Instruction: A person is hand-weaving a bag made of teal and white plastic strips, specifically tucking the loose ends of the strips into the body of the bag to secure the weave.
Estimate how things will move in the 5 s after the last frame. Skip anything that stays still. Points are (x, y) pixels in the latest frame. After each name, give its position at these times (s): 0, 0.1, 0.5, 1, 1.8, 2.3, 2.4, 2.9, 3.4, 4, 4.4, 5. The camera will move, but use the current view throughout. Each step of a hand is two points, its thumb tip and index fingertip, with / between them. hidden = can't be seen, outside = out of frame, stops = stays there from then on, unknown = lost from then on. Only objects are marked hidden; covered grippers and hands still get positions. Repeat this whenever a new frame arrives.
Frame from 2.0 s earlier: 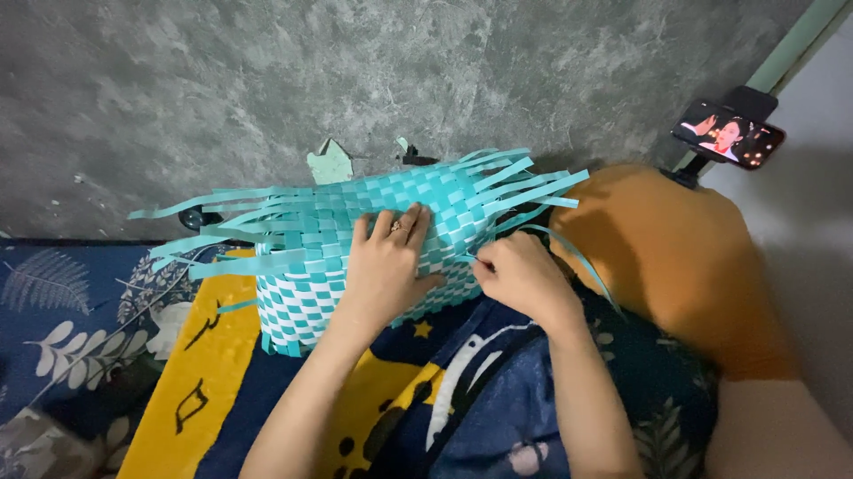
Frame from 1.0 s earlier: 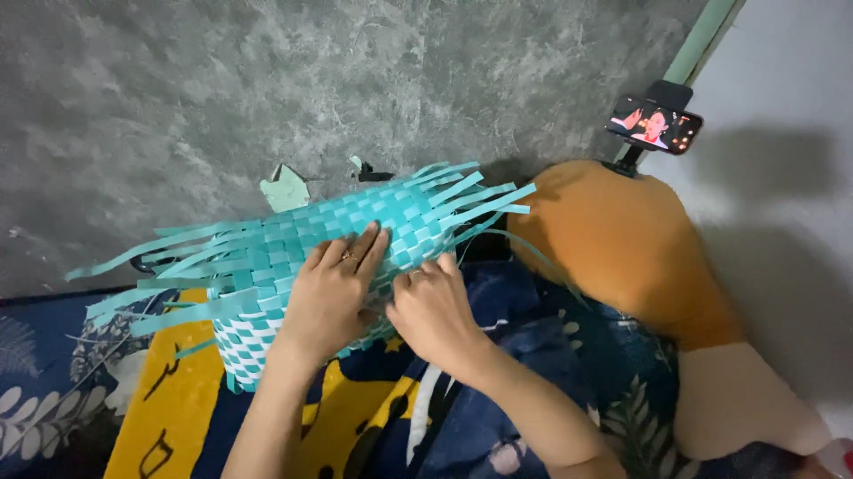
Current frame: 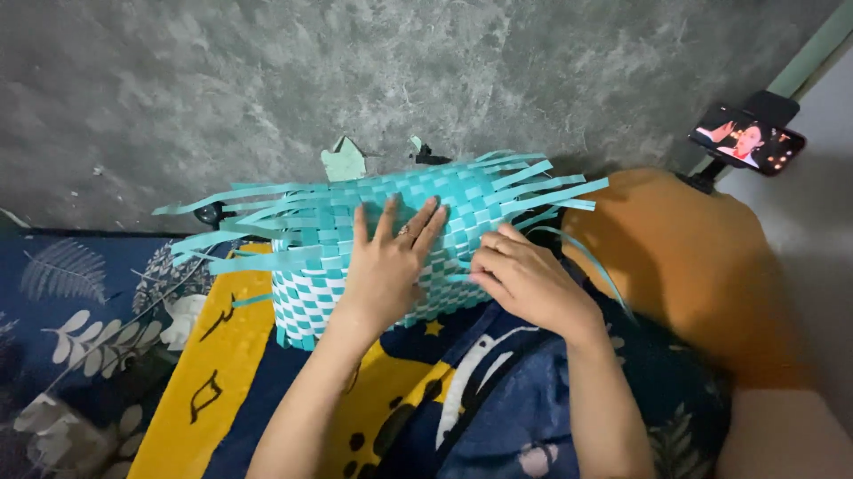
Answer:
teal plastic weaving strip: (460, 277) (462, 273) (462, 269) (458, 259) (453, 261) hidden hidden hidden hidden hidden hidden hidden
left hand: (416, 294)/(441, 210) (415, 294)/(439, 211) (418, 292)/(440, 213) (409, 288)/(439, 211) (407, 289)/(437, 207) (410, 287)/(437, 208) (411, 279)/(438, 206) (407, 298)/(442, 215) (404, 301)/(409, 217) (403, 281)/(415, 201) stops
right hand: (470, 274)/(488, 283) (473, 271)/(494, 284) (468, 268)/(486, 282) (467, 259)/(481, 270) (454, 266)/(467, 276) (445, 269)/(452, 273) (447, 273)/(454, 271) (441, 283)/(454, 269) (405, 282)/(438, 289) (440, 411)/(474, 422) (618, 222)/(651, 270) (627, 224)/(659, 269)

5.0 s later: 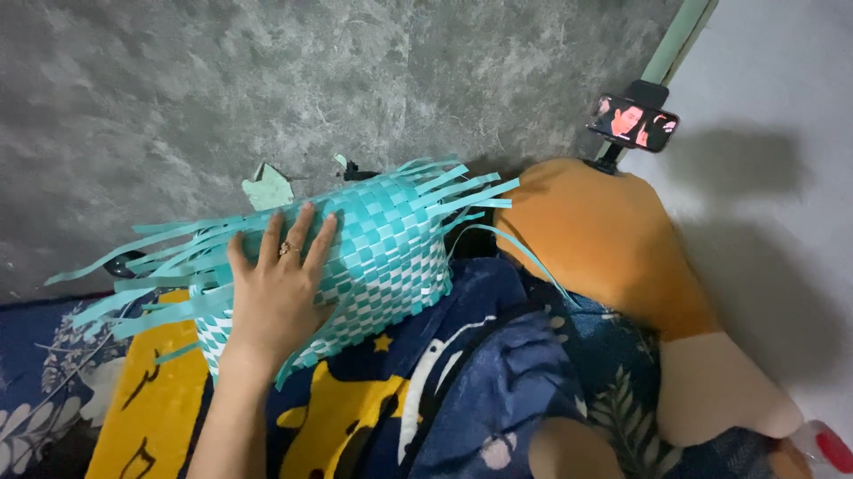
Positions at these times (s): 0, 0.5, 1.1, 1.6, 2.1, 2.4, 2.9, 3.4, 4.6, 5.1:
teal and white woven plastic bag: (323, 275) (322, 276) (322, 276) (323, 276) (323, 276) (326, 274) (377, 280) stops
left hand: (335, 301)/(333, 218) (337, 301)/(332, 217) (336, 301)/(333, 217) (336, 302)/(334, 218) (335, 303)/(334, 219) (328, 286)/(339, 218) (359, 282)/(392, 230) (390, 307)/(396, 230) (396, 309)/(397, 229) (383, 303)/(391, 231)
right hand: (521, 214)/(551, 249) (519, 212)/(546, 245) (521, 213)/(547, 249) (517, 212)/(550, 247) (508, 214)/(541, 249) (495, 227)/(522, 237) (514, 248)/(499, 204) (523, 232)/(508, 207) (511, 235)/(497, 207) (388, 351)/(373, 328)

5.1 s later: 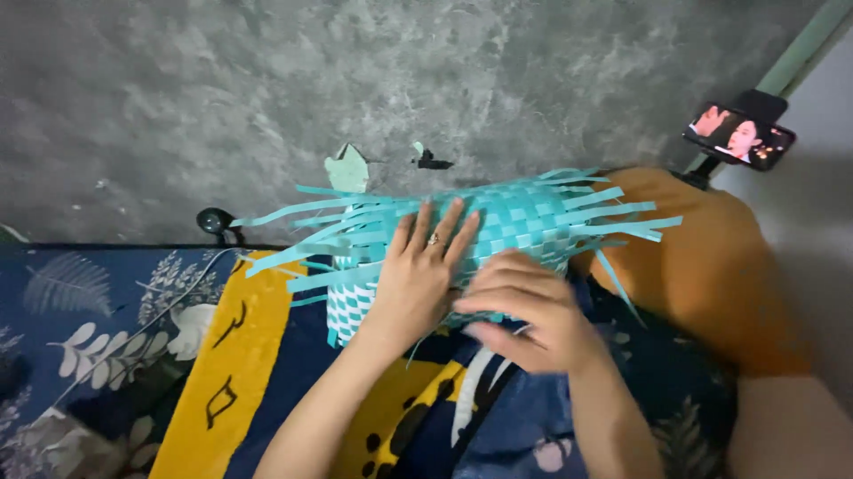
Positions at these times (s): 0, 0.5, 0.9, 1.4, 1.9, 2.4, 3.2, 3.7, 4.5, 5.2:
teal and white woven plastic bag: (446, 262) (438, 249) (433, 243) (435, 247) (435, 252) (433, 253) (433, 256) (438, 253) stops
teal plastic weaving strip: (414, 350) (463, 331) (464, 240) (476, 247) (478, 249) (461, 248) (461, 249) hidden hidden (380, 360)
left hand: (453, 287)/(474, 217) (440, 253)/(444, 203) (430, 260)/(429, 212) (439, 273)/(437, 210) (444, 281)/(440, 209) (439, 276)/(438, 207) (439, 278)/(439, 209) (429, 298)/(451, 225) (432, 285)/(458, 238) (437, 256)/(458, 222)
right hand: (471, 330)/(459, 306) (454, 311)/(450, 317) (469, 270)/(451, 257) (478, 248)/(499, 276) (480, 246)/(495, 270) (459, 248)/(475, 269) (466, 249)/(465, 252) (425, 279)/(455, 281) (402, 354)/(424, 361) (398, 345)/(383, 330)

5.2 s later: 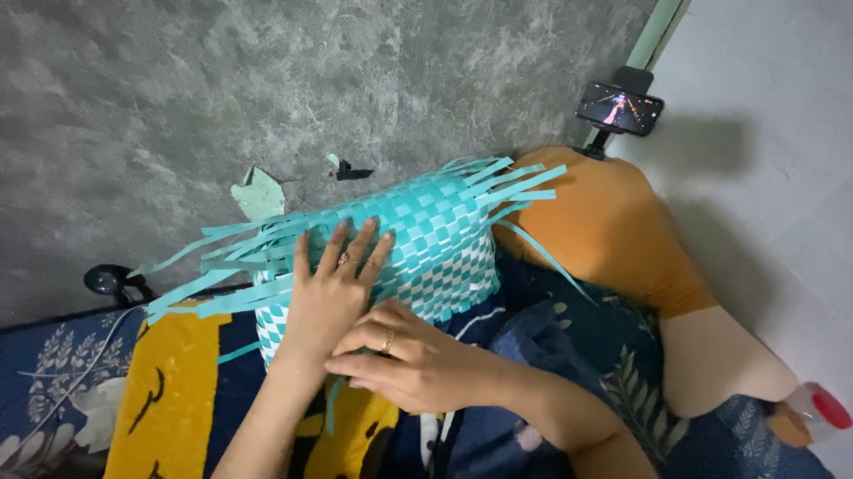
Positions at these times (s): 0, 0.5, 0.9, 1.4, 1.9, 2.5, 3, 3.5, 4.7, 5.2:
teal plastic weaving strip: (333, 397) (337, 398) (340, 380) (329, 417) (357, 366) (396, 287) (409, 268) (400, 268) hidden hidden
left hand: (375, 271)/(389, 232) (366, 284)/(389, 234) (379, 291)/(390, 234) (385, 303)/(389, 237) (388, 294)/(385, 230) (374, 305)/(363, 227) (376, 300)/(359, 224) (375, 296)/(361, 228) (361, 316)/(364, 242) (349, 317)/(375, 258)
right hand: (350, 376)/(330, 365) (349, 369)/(349, 369) (357, 365)/(358, 357) (346, 393)/(358, 396) (366, 365)/(377, 359) (411, 281)/(427, 308) (420, 274)/(441, 292) (399, 278)/(421, 292) (371, 292)/(390, 296) (370, 317)/(384, 329)

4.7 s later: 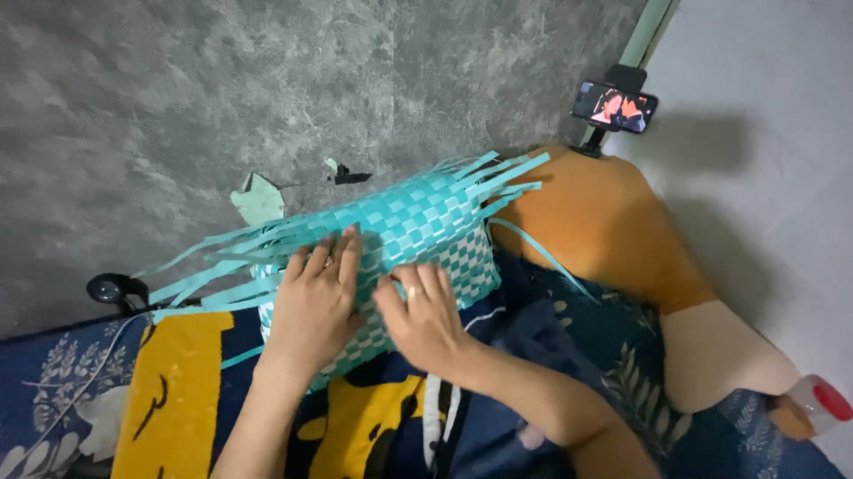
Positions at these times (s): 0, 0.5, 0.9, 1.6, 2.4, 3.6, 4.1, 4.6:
teal plastic weaving strip: hidden hidden (369, 368) (306, 421) (385, 285) hidden hidden hidden
left hand: (361, 317)/(361, 243) (348, 318)/(372, 259) (334, 299)/(375, 252) (345, 302)/(362, 246) (345, 307)/(346, 248) (338, 277)/(352, 248) (352, 281)/(353, 246) (345, 270)/(351, 249)
right hand: (369, 293)/(388, 296) (369, 317)/(382, 329) (337, 473)/(370, 463) (338, 369)/(348, 366) (386, 287)/(409, 311) (381, 285)/(402, 315) (376, 293)/(393, 311) (386, 283)/(406, 298)

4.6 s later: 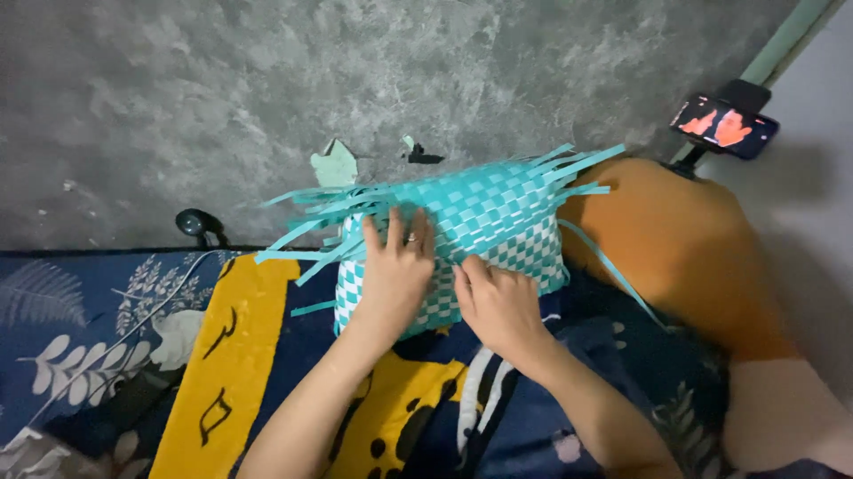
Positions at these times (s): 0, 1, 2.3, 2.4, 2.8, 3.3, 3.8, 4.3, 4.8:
teal plastic weaving strip: hidden (459, 273) (395, 385) (380, 402) (381, 396) (381, 389) (409, 303) (449, 282) (438, 280)
left hand: (417, 245)/(427, 227) (425, 270)/(439, 225) (371, 280)/(433, 243) (373, 282)/(432, 238) (398, 288)/(434, 247) (386, 274)/(433, 241) (391, 290)/(426, 228) (392, 278)/(428, 238) (377, 289)/(431, 242)
right hand: (456, 266)/(471, 285) (465, 276)/(473, 290) (378, 423)/(381, 410) (383, 389)/(383, 383) (410, 341)/(389, 335) (399, 346)/(394, 345) (418, 304)/(432, 311) (449, 288)/(466, 306) (434, 285)/(449, 306)

